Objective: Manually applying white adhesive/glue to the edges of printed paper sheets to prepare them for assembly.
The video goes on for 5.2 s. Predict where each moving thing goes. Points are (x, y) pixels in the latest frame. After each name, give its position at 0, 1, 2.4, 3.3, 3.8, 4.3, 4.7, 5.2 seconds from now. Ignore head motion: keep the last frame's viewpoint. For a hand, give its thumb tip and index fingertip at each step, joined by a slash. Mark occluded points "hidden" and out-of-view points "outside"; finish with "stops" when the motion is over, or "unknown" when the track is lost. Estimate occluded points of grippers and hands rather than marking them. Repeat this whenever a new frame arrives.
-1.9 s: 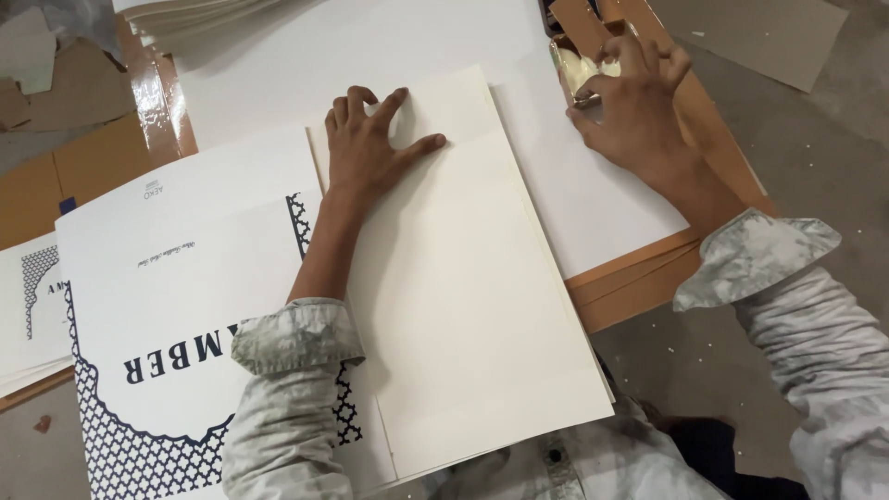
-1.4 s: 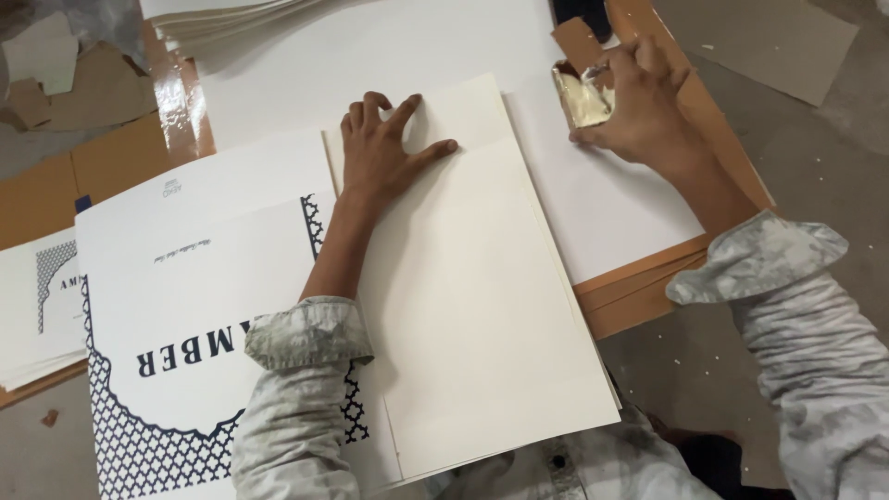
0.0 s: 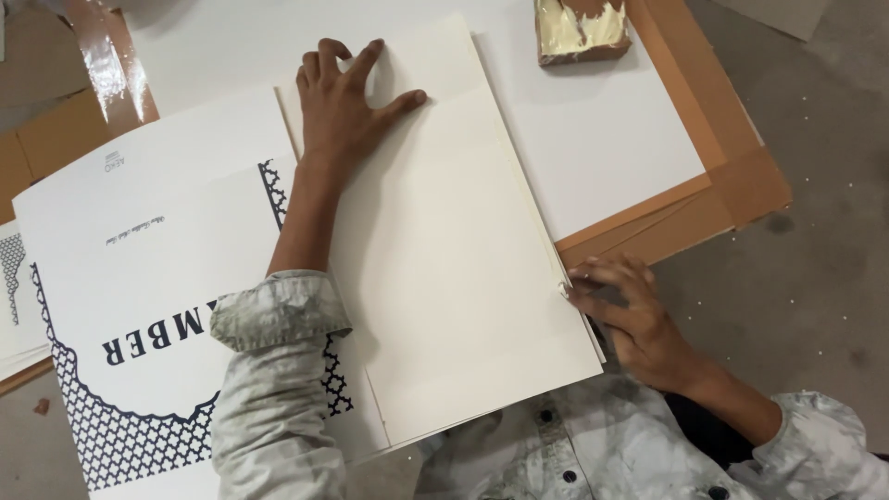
right hand: (611, 312)/(565, 297) (654, 347)/(650, 347) (613, 321)/(555, 308) (495, 62)/(453, 13) (560, 187)/(509, 160) (540, 140)/(489, 109) (536, 120)/(490, 92) (539, 116)/(504, 98)

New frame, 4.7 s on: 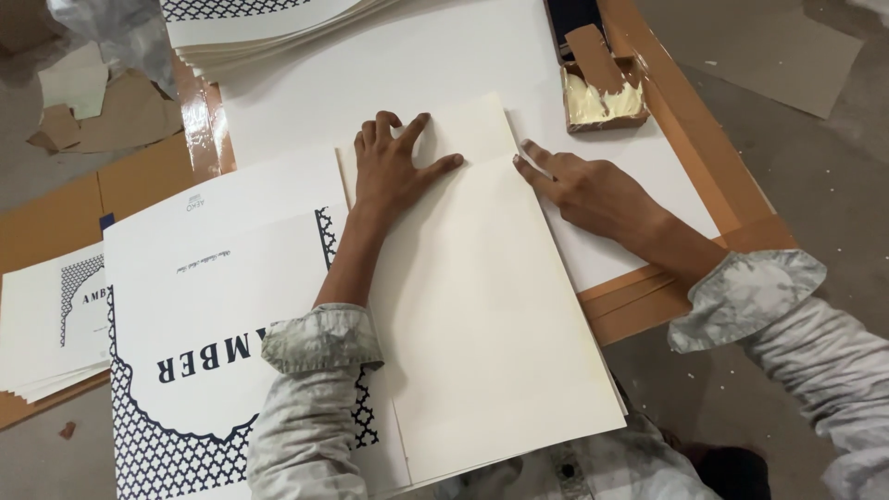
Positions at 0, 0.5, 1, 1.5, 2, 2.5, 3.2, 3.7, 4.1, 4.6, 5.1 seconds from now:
right hand: (564, 183)/(522, 158) (567, 179)/(535, 163) (556, 189)/(513, 166) (565, 213)/(533, 186) (528, 134)/(494, 104) (591, 303)/(552, 279) (669, 360)/(647, 352) (525, 130)/(488, 85) (587, 267)/(537, 243) (676, 415)/(645, 414) (486, 138)/(519, 57)

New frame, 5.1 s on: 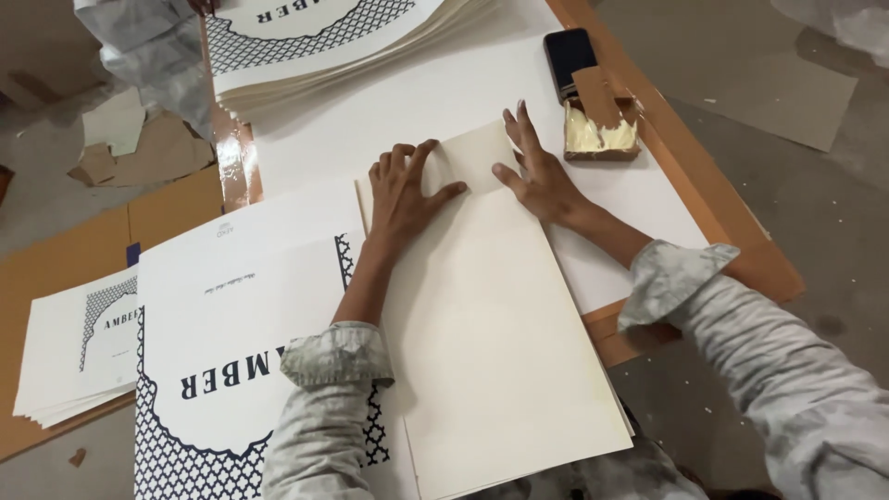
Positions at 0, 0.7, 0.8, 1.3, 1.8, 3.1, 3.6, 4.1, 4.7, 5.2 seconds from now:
single AMBER printed paper sheet: (386, 333) (390, 323) (389, 324) (389, 331) (402, 275) outside stops
left hand: (464, 190)/(433, 145) (458, 177)/(419, 147) (457, 178)/(419, 148) (434, 168)/(395, 153) (405, 114)/(383, 115) (437, 202)/(417, 156) (460, 191)/(426, 153) stops
right hand: (495, 170)/(525, 97) (599, 398)/(599, 314) (614, 440)/(613, 347) (812, 287)/(685, 265) (705, 213)/(692, 175) (632, 188)/(639, 153) (578, 154)/(588, 129) (571, 154)/(587, 140) (570, 157)/(588, 135) (567, 156)/(591, 131)

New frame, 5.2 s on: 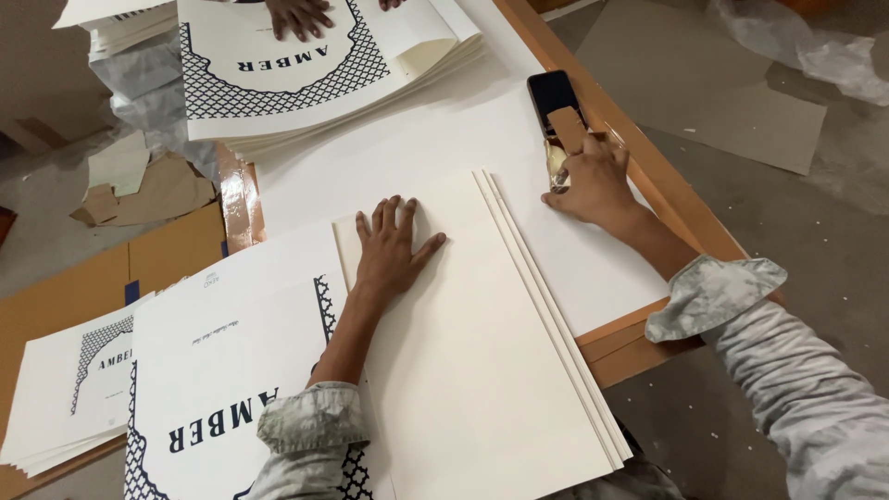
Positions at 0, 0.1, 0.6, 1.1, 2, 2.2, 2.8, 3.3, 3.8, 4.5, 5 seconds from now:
stack of AMBER printed paper sheets: (365, 361) (365, 361) (365, 361) (365, 361) (365, 361) (365, 361) (365, 361) (359, 378) (354, 392) (363, 380) (345, 375)
left hand: (442, 237)/(409, 202) (442, 238)/(408, 202) (442, 237)/(408, 201) (443, 236)/(409, 200) (441, 236)/(407, 201) (439, 237)/(405, 201) (458, 228)/(419, 192) (444, 200)/(414, 184) (276, 215)/(224, 200) (158, 405)/(159, 424) (180, 406)/(193, 427)
right hand: (545, 201)/(565, 176) (550, 206)/(567, 183) (556, 202)/(566, 178) (565, 206)/(566, 186) (586, 200)/(580, 173) (588, 208)/(586, 179) (497, 211)/(482, 178) (472, 193)/(511, 148) (453, 237)/(508, 138) (455, 228)/(511, 148) (465, 234)/(518, 156)

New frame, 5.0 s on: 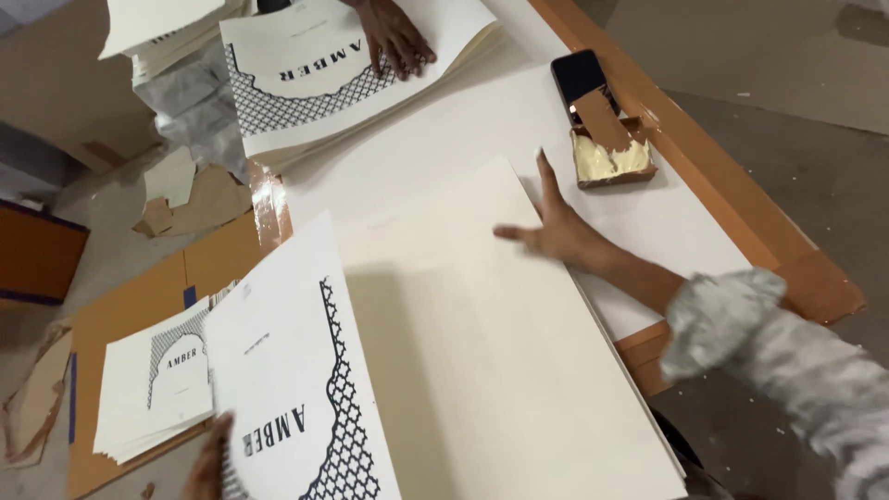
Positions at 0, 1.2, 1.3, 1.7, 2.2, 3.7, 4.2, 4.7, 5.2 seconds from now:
stack of AMBER printed paper sheets: (382, 372) (365, 159) (362, 151) (372, 248) (422, 335) (416, 370) (412, 367) (397, 381) (397, 383)
small cardboard box of glue: (611, 156) (611, 156) (611, 156) (611, 156) (611, 156) (624, 165) (657, 164) (649, 164) (649, 164)
left hand: (233, 403)/(246, 421) (124, 344)/(109, 331) (136, 349)/(125, 338) (86, 375)/(76, 367) (197, 421)/(192, 429) (474, 204)/(455, 183) (471, 203)/(453, 181) (467, 216)/(437, 196) (471, 231)/(446, 213)
right hand: (492, 231)/(545, 145) (524, 125)/(555, 33) (521, 123)/(555, 30) (528, 160)/(573, 126) (528, 259)/(577, 157) (663, 195)/(701, 121) (712, 188)/(713, 136) (571, 270)/(599, 190) (530, 199)/(510, 173)

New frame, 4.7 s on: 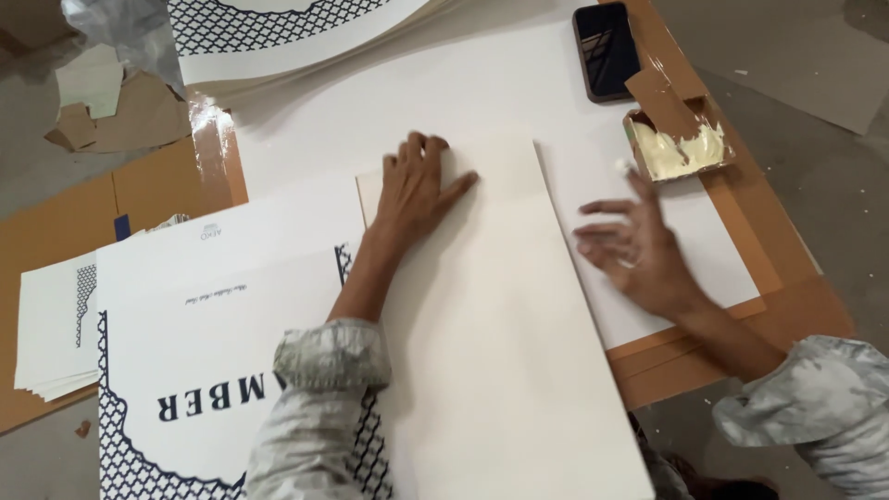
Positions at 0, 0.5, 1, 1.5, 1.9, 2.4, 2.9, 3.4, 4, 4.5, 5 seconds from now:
left hand: (474, 176)/(441, 150) (477, 194)/(449, 170) (465, 184)/(438, 165) (467, 186)/(446, 153) (466, 187)/(460, 158) (464, 186)/(458, 157) (461, 183)/(455, 155) stops
right hand: (583, 248)/(626, 164) (544, 164)/(527, 132) (547, 168)/(517, 142) (565, 182)/(520, 158) (580, 227)/(536, 203) (598, 344)/(570, 308) (658, 382)/(628, 344) (669, 181)/(683, 165) (659, 175)/(688, 146) (665, 175)/(655, 163) (628, 235)/(628, 195)

